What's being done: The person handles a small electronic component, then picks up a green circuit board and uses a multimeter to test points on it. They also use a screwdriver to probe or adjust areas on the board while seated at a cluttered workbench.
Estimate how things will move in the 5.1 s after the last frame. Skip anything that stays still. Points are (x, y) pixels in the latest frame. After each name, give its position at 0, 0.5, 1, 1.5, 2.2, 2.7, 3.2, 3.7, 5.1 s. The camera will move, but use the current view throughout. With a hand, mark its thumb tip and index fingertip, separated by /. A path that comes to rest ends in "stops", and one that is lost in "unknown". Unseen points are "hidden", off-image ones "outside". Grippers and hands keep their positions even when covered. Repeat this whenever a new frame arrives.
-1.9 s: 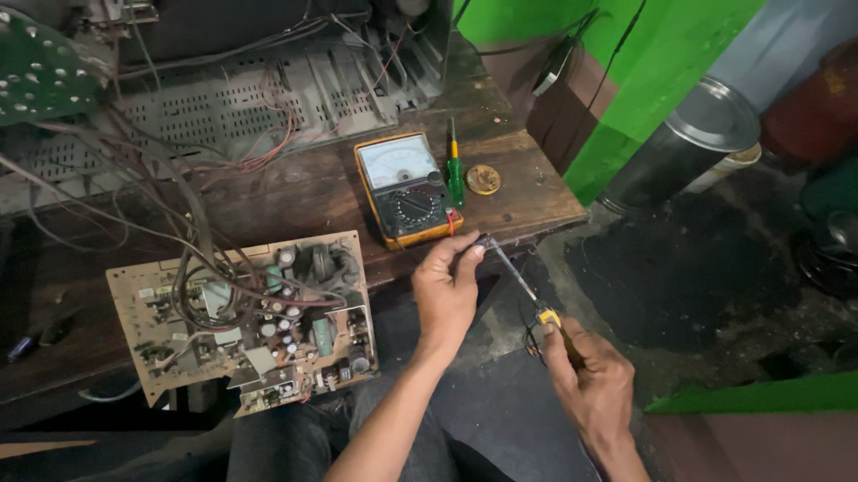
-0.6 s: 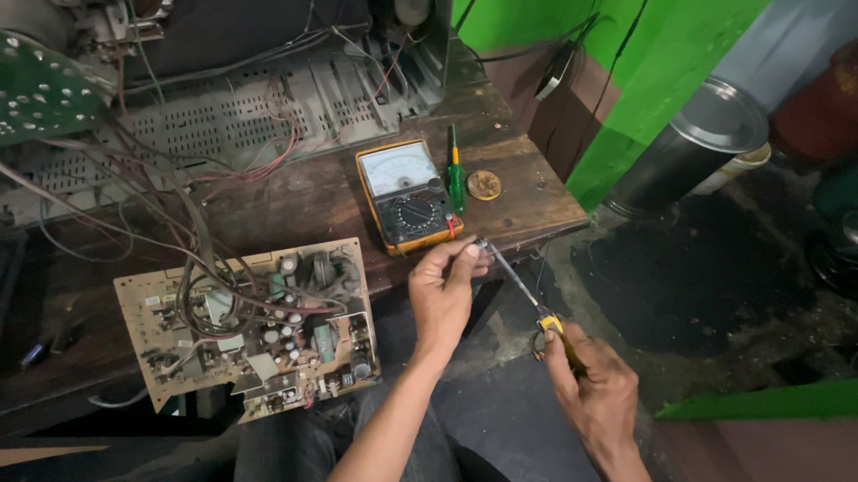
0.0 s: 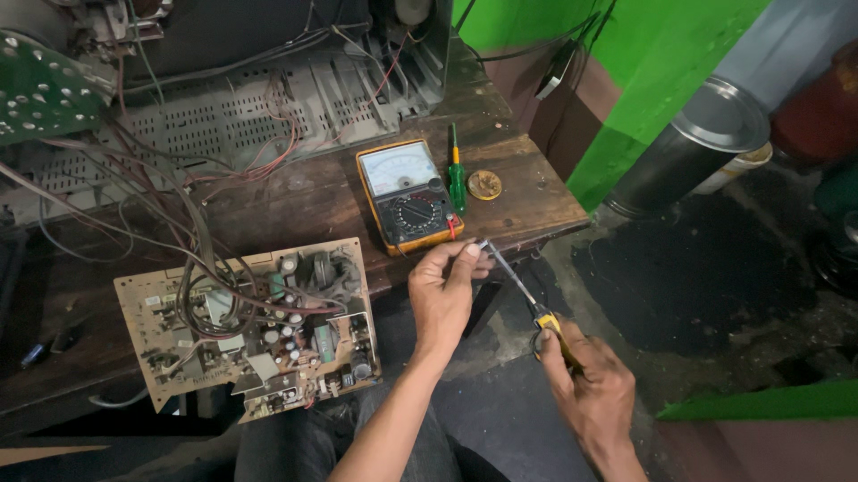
yellow soldering iron: (547, 321) (546, 320) (554, 299) (553, 318) (548, 322) (550, 322) (559, 301) (566, 223) (495, 188)
left hand: (474, 248)/(480, 245) (474, 247)/(481, 250) (473, 250)/(478, 246) (465, 246)/(472, 247) (464, 249)/(473, 246) (464, 248)/(473, 248) (465, 249)/(474, 250) (472, 260)/(475, 250) (460, 391)/(448, 378)
right hand: (548, 338)/(556, 320) (542, 337)/(561, 315) (555, 311)/(558, 299) (557, 333)/(559, 319) (554, 336)/(553, 323) (552, 336)/(554, 327) (557, 311)/(562, 300) (572, 241)/(576, 224) (482, 326)/(478, 307)

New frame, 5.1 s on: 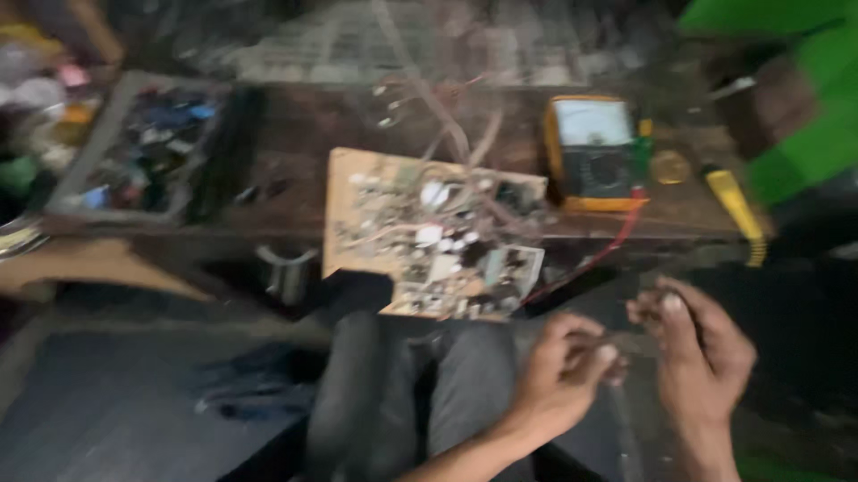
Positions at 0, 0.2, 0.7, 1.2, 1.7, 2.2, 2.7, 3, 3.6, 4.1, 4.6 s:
small black capacitor: hidden hidden hidden hidden hidden hidden (647, 230) (574, 297) (541, 326) (519, 314) (515, 316)
large green and tan circuit board: (436, 236) (436, 236) (436, 236) (436, 236) (436, 236) (436, 236) (436, 236) (436, 236) (436, 236) (438, 253) (437, 254)
left hand: (605, 352)/(593, 337) (555, 387)/(552, 376) (484, 390)/(481, 382) (483, 384)/(478, 378) (479, 385)/(475, 379) (466, 376)/(464, 370) (444, 353)/(432, 334) (457, 356)/(435, 343) (484, 235)/(392, 149) (464, 224)/(419, 176) (464, 229)/(417, 179)
right hand: (664, 301)/(660, 281) (711, 219)/(710, 201) (697, 161)/(693, 148) (696, 159)/(696, 145) (689, 165)/(685, 150) (704, 156)/(706, 146) (672, 240)/(666, 235) (595, 307)/(582, 291) (558, 336)/(547, 319) (532, 326)/(523, 304) (526, 326)/(517, 305)

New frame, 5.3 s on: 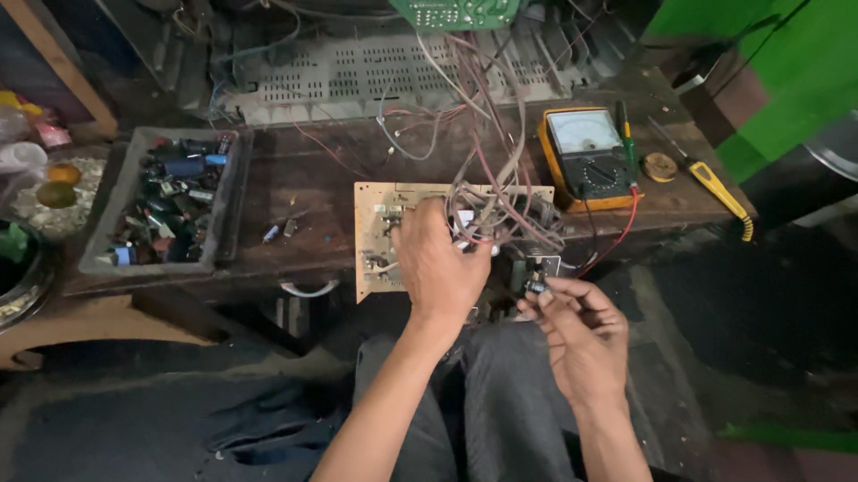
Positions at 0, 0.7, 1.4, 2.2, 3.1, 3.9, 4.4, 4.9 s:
left hand: (488, 233)/(451, 210) (485, 232)/(448, 207) (490, 233)/(449, 210) (490, 231)/(451, 214) (509, 321)/(510, 272) (521, 312)/(511, 259) (523, 304)/(514, 243) (511, 295)/(519, 241)
right hand: (550, 295)/(550, 278) (503, 242)/(511, 234) (501, 241)/(516, 235) (503, 243)/(516, 240) (512, 250)/(515, 234) (542, 268)/(524, 238) (546, 272)/(530, 235) (552, 275)/(534, 238)

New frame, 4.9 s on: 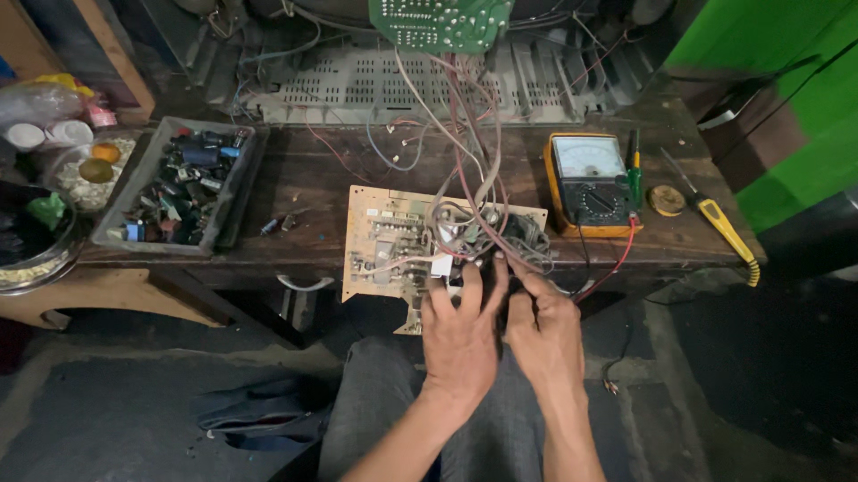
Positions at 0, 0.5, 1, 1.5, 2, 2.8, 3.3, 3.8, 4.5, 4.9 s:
yellow soldering iron: (708, 208) (708, 208) (708, 208) (708, 208) (708, 208) (844, 238) (813, 264) (748, 229) (788, 255) (757, 264)
large green and tan circuit board: (446, 262) (442, 263) (441, 268) (546, 339) (391, 254) (387, 217) (399, 220) stops
left hand: (486, 312)/(496, 259) (512, 330)/(495, 257) (556, 320)/(507, 266) (511, 364)/(476, 287) (325, 230)/(369, 206) (332, 198)/(372, 178) (333, 202)/(372, 181) (328, 205)/(368, 183) stops
right hand: (525, 296)/(511, 257) (537, 308)/(531, 296) (535, 309)/(530, 295) (552, 394)/(562, 354) (711, 245)/(710, 225) outside outside/(836, 258) (771, 227)/(757, 232) (814, 250)/(803, 239) (767, 253)/(762, 260)

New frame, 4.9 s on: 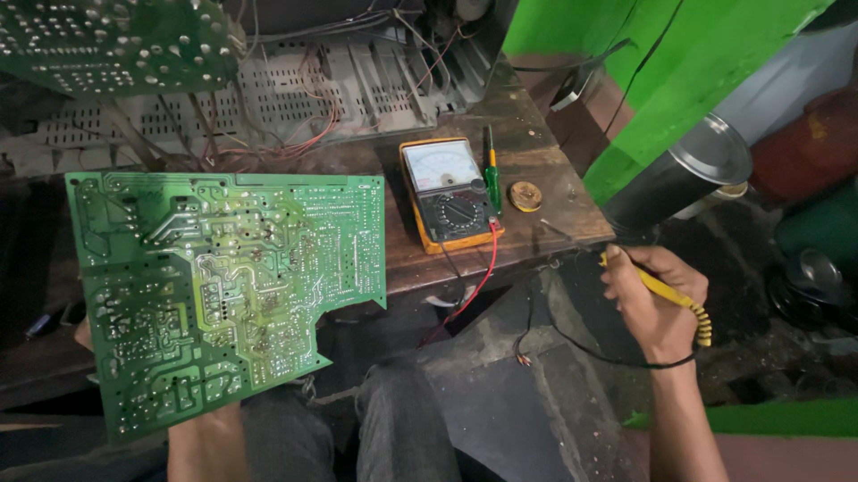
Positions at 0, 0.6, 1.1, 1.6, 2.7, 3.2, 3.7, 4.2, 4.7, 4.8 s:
yellow soldering iron: (611, 258) (606, 256) (605, 253) (601, 246) (574, 248) (510, 316) (364, 306) (349, 302) stops
large green and tan circuit board: (228, 291) (232, 291) (234, 292) (234, 292) (207, 307) (290, 270) (271, 270) stops
left hand: (109, 300)/(167, 257) (107, 299)/(164, 258) (109, 297)/(165, 257) (110, 297)/(166, 257) (152, 284)/(204, 249) (143, 293)/(196, 255) (134, 298)/(197, 253) stops
right hand: (615, 250)/(613, 256) (610, 247)/(606, 255) (611, 242)/(608, 253) (609, 239)/(607, 248) (587, 236)/(583, 246) (521, 289)/(512, 313) (396, 278)/(389, 293) (383, 271)/(377, 289) stops

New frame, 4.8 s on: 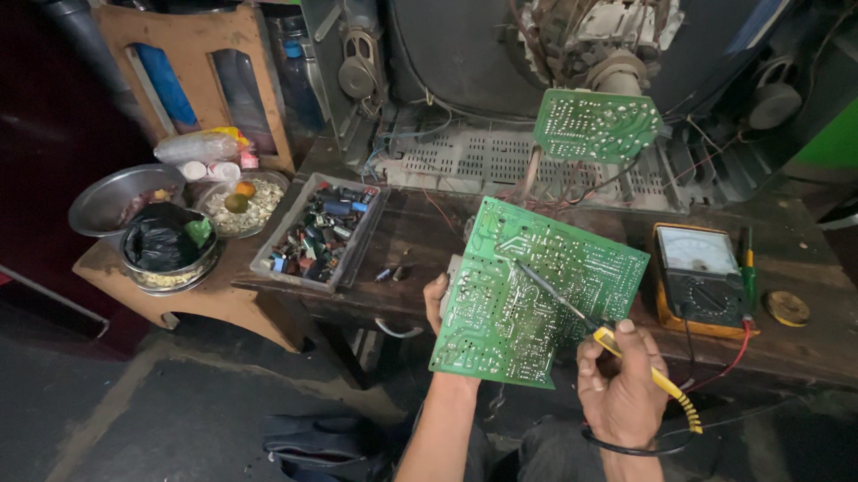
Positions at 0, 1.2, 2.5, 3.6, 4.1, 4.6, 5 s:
yellow soldering iron: (605, 337) (608, 342) (620, 349) (788, 430) (609, 360) stops
left hand: (441, 276)/(486, 256) (443, 274)/(489, 256) (442, 274)/(487, 259) (437, 279)/(469, 270) (437, 275)/(484, 262) stops
right hand: (628, 325)/(617, 341) (633, 332)/(619, 345) (647, 343)/(635, 354) (828, 435)/(791, 433) (616, 366)/(614, 352) (604, 364)/(605, 350) (608, 364)/(609, 353)

